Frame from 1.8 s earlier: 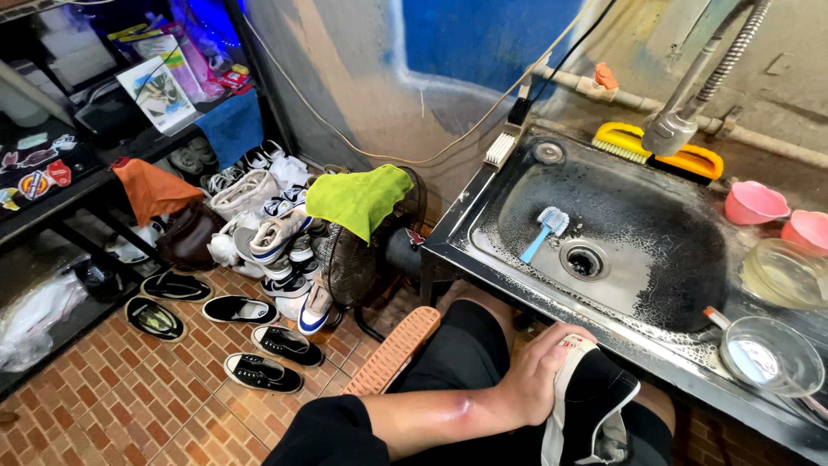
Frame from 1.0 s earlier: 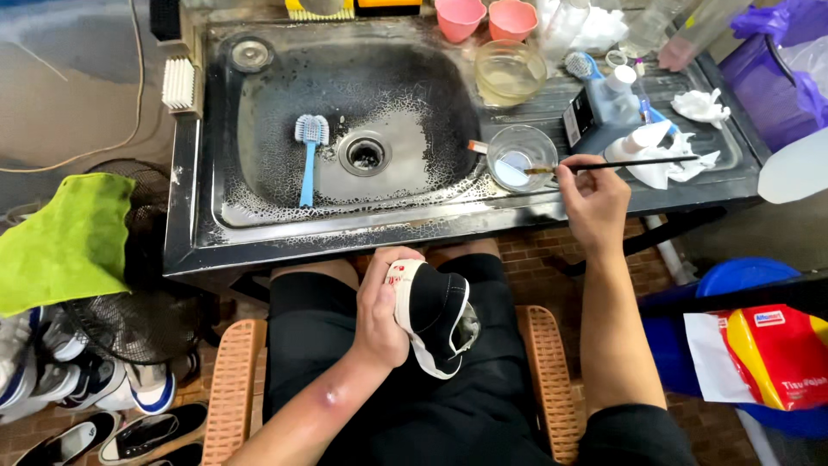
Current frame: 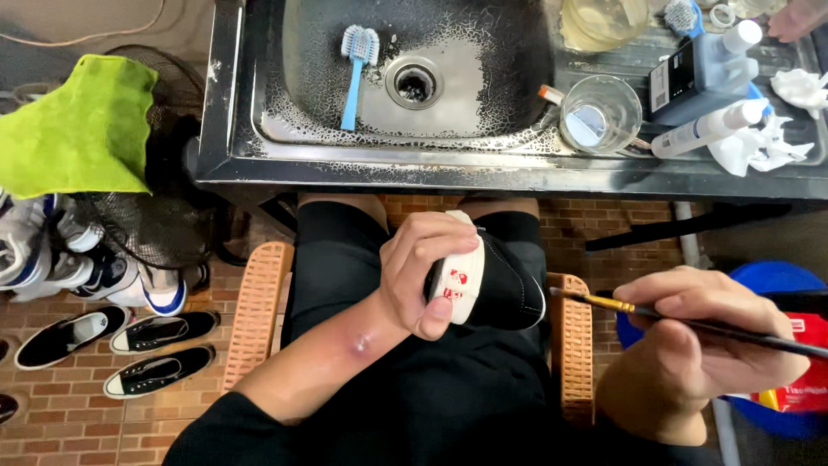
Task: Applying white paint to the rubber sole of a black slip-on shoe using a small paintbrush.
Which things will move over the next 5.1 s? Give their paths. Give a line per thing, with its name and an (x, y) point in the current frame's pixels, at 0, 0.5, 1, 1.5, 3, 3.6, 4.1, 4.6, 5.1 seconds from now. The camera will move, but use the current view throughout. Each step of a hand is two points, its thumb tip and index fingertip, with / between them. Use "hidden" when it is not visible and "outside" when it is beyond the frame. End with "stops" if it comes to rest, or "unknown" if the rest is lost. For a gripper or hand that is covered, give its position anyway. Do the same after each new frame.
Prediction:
black slip-on shoe with white sole: (485, 278) (472, 311) (468, 398) (477, 411) (469, 415) (473, 401) (526, 363) (529, 270) (470, 271)
small black-handled paintbrush: (692, 324) (666, 379) outside outside outside outside (793, 151) (676, 121) (652, 256)
left hand: (441, 300)/(470, 244) (416, 390)/(462, 312) outside/(451, 436) outside outside outside (458, 418)/(512, 360) (467, 301)/(511, 254) (401, 283)/(454, 242)
right hand: (664, 305)/(663, 310) (588, 380)/(596, 358) outside/(605, 448) outside/(627, 453) outside outside (721, 139)/(712, 146) (619, 129)/(623, 128) (624, 242)/(624, 240)

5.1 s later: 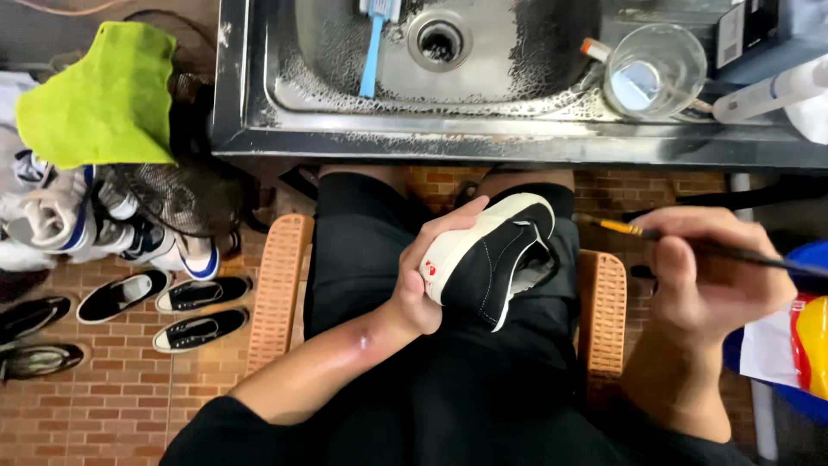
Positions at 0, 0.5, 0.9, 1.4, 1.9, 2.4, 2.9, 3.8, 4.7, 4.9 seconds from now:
black slip-on shoe with white sole: (489, 259) (497, 330) (510, 331) (522, 334) (519, 335) (520, 338) (517, 342) (511, 307) (528, 312) (531, 309)
small black-handled paintbrush: (705, 247) (653, 403) (663, 397) (685, 445) outside outside (685, 445) (634, 405) outside outside
left hand: (412, 272)/(473, 226) (437, 367)/(489, 304) (449, 367)/(501, 299) (473, 365)/(519, 292) (478, 364)/(520, 291) (479, 365)/(521, 292) (473, 371)/(517, 298) (456, 353)/(500, 279) (486, 337)/(515, 264) (490, 329)/(517, 261)
right hand: (672, 231)/(671, 227) (571, 393)/(577, 379) (588, 377)/(584, 358) (600, 399)/(604, 390) (574, 422)/(585, 414) (558, 426)/(570, 420) (588, 394)/(599, 389) (582, 384)/(597, 377) (569, 448)/(579, 426) (580, 445)/(588, 428)

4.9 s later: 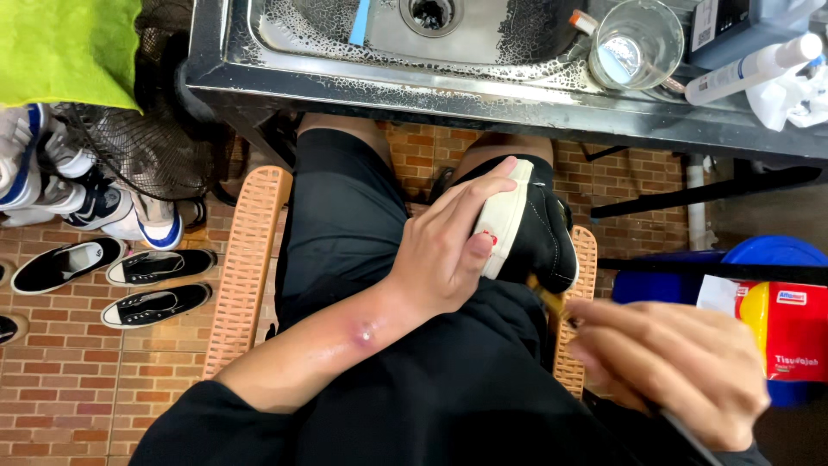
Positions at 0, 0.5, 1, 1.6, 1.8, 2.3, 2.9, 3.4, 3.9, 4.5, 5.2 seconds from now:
black slip-on shoe with white sole: (528, 227) (528, 231) (526, 234) (471, 228) (468, 227) (493, 222) (492, 236) (494, 240) stops
small black-handled paintbrush: (627, 382) (690, 396) (705, 288) (713, 104) (758, 87) (752, 59) (618, 298) (622, 314) (620, 325) (620, 337) (628, 307)
left hand: (489, 238)/(513, 188) (488, 244)/(511, 190) (484, 262)/(517, 203) (411, 234)/(453, 233) (408, 220)/(453, 249) (462, 217)/(477, 184) (473, 240)/(482, 195) (474, 246)/(483, 200) (476, 248)/(483, 201) stops
right hand: (576, 344)/(583, 330) (590, 344)/(602, 327) (611, 266)/(631, 266) (713, 90)/(711, 102) (716, 69)/(725, 67) (696, 58)/(695, 53) (559, 295)/(556, 292) (536, 302)/(537, 299) (529, 311)/(530, 300) (532, 324)/(528, 310) (545, 288)/(544, 280)

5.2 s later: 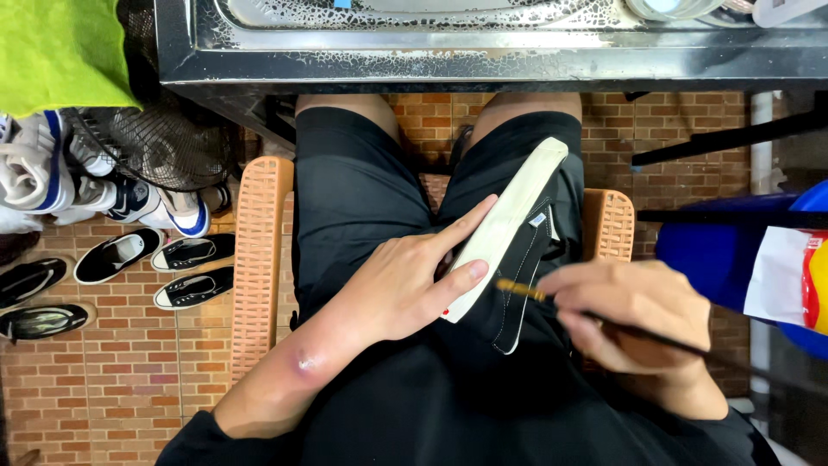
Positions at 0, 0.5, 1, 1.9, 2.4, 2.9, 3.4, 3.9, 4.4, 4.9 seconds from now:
black slip-on shoe with white sole: (507, 246) (506, 245) (507, 244) (484, 238) (482, 237) (482, 238) (511, 199) (542, 192) (553, 183) (560, 187)
small black-handled paintbrush: (660, 338) (662, 347) (657, 390) (679, 213) (767, 62) (753, 20) outside outside outside outside
left hand: (483, 262)/(494, 196) (483, 259)/(493, 193) (481, 255)/(491, 192) (427, 238)/(453, 193) (412, 228)/(452, 189) (395, 232)/(446, 188) (438, 243)/(457, 157) (482, 233)/(497, 153) (509, 218)/(511, 132) (522, 222)/(519, 130)
right hand: (558, 311)/(557, 300) (552, 319)/(551, 310) (550, 363)/(540, 342) (671, 194)/(647, 207) (752, 69)/(747, 59) (766, 34)/(756, 17) outside outside outside (742, 277)/(776, 273)

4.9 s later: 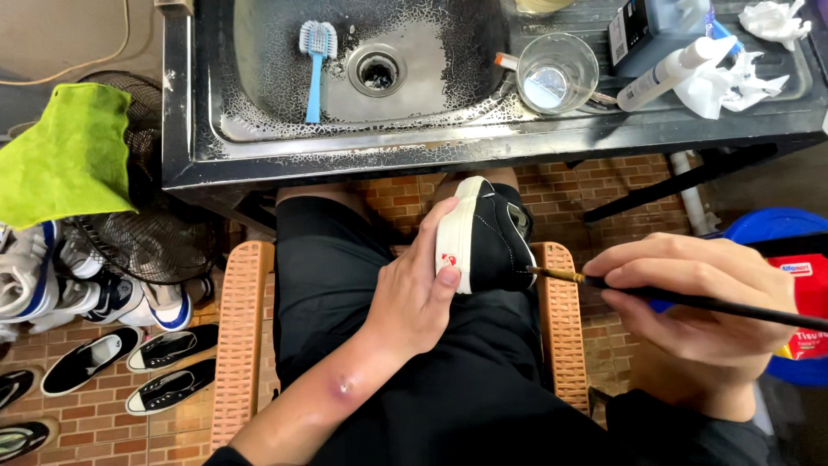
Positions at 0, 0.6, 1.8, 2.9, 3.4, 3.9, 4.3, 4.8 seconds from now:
black slip-on shoe with white sole: (483, 239) (479, 241) (475, 256) (464, 261) (454, 265) (457, 280) stops
small black-handled paintbrush: (679, 299) (665, 312) (651, 287) (611, 285) (640, 162) (660, 65) (643, 61) (633, 55)
left hand: (454, 266)/(451, 203) (454, 267)/(452, 205) (450, 300)/(448, 230) (437, 311)/(444, 244) (413, 292)/(424, 246) (428, 289)/(436, 257) (432, 278)/(437, 248) (428, 276)/(440, 241)
right hand: (599, 284)/(615, 278) (569, 290)/(582, 288) (551, 298)/(564, 291) (541, 293)/(542, 289) (591, 162)/(590, 172) (615, 77)/(607, 82) (630, 48)/(600, 68) (581, 80)/(576, 81)

